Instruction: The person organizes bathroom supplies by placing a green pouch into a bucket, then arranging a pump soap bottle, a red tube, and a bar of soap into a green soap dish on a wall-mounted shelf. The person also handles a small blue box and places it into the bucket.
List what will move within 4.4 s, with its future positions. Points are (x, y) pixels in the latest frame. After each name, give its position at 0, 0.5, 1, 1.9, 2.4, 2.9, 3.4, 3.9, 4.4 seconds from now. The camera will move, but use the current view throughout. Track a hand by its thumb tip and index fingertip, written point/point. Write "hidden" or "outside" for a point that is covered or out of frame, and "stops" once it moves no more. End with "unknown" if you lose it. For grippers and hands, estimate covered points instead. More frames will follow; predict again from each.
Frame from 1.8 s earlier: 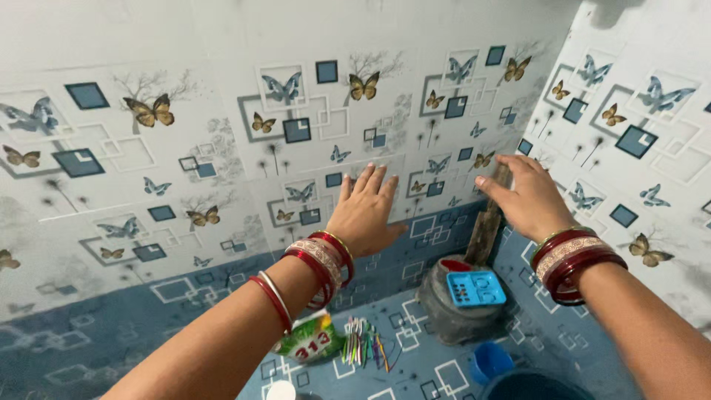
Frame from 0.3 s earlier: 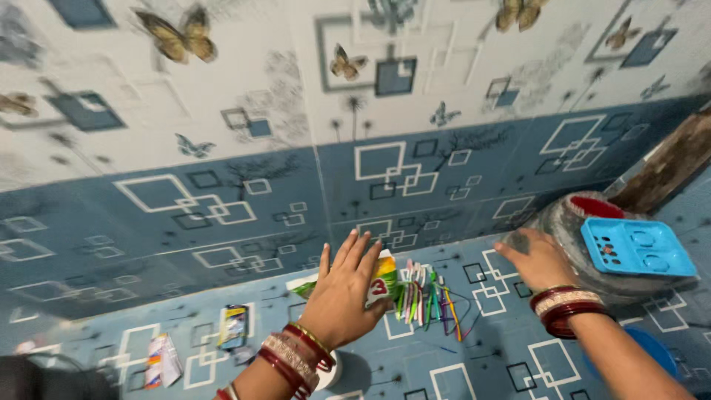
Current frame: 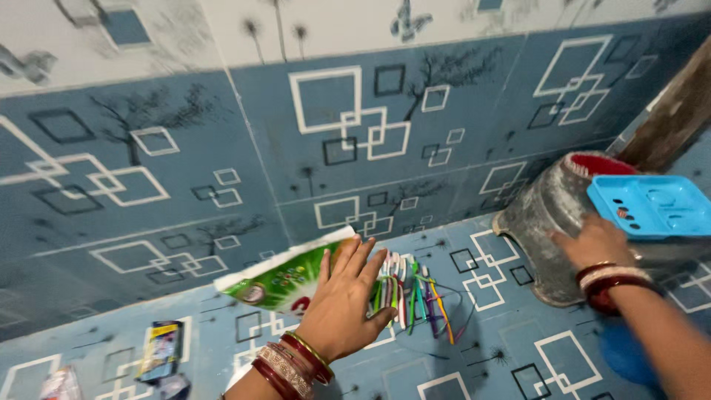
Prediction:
blue soap bar: hidden hidden hidden hidden hidden hidden (240, 304) (219, 326) (238, 320)
dark blue and yellow soap wrapper: (162, 351) (162, 351) (162, 351) (162, 351) (162, 351) (189, 331) (230, 315) (214, 325) (205, 315)
left hand: (391, 314)/(381, 253) (407, 321)/(402, 268) (406, 320)/(397, 270) (208, 330)/(199, 330) (203, 368)/(167, 357) (204, 339)/(180, 325) (241, 313)/(214, 302) (206, 312)/(208, 302) (172, 308)/(183, 302)
right hand: (550, 232)/(587, 216) (563, 242)/(597, 222) (601, 240)/(602, 228) (286, 342)/(285, 324) outside/(225, 379) (254, 394)/(252, 374) (251, 354)/(255, 331) (236, 348)/(239, 326) (247, 334)/(254, 314)

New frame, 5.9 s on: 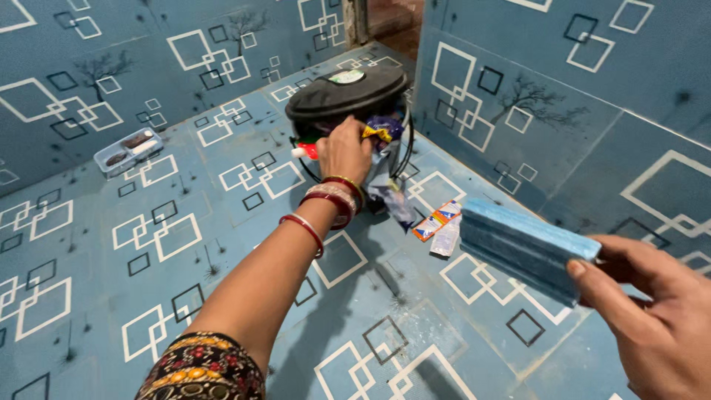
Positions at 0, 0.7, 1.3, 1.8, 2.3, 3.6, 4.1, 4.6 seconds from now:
blue soap bar: (527, 251) (533, 245) (563, 248) (609, 264) outside outside hidden hidden
dark blue and yellow soap wrapper: (383, 150) (370, 109) hidden hidden hidden hidden hidden hidden
black bin lid with green sticker: (347, 91) (344, 78) (378, 122) (378, 122) (378, 122) (378, 122) (378, 122) hidden
left hand: (367, 139)/(362, 129) (358, 102)/(358, 96) (400, 163)/(398, 164) (498, 190)/(496, 169) (662, 230)/(692, 215) outside unknown
right hand: (583, 269)/(586, 254) (567, 252)/(581, 238) (597, 258)/(604, 255) (663, 283)/(672, 271) outside unknown

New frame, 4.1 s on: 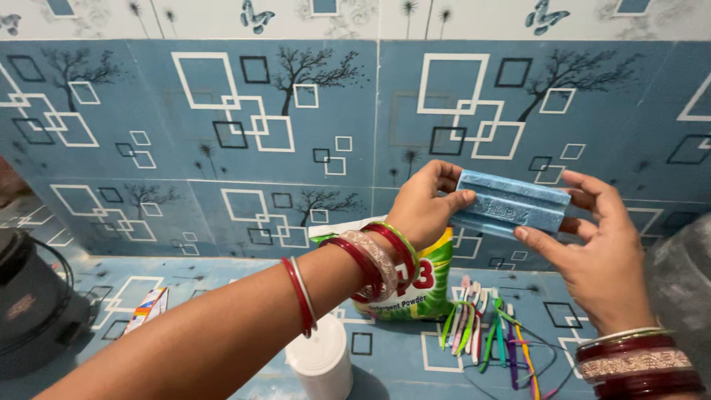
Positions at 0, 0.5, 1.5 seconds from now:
blue soap bar: (511, 208) (553, 196) (668, 203)
left hand: (475, 192)/(466, 176) (518, 176)/(507, 166) (611, 211)/(610, 168)
right hand: (522, 233)/(562, 177) (554, 233)/(600, 166) (653, 241)/outside

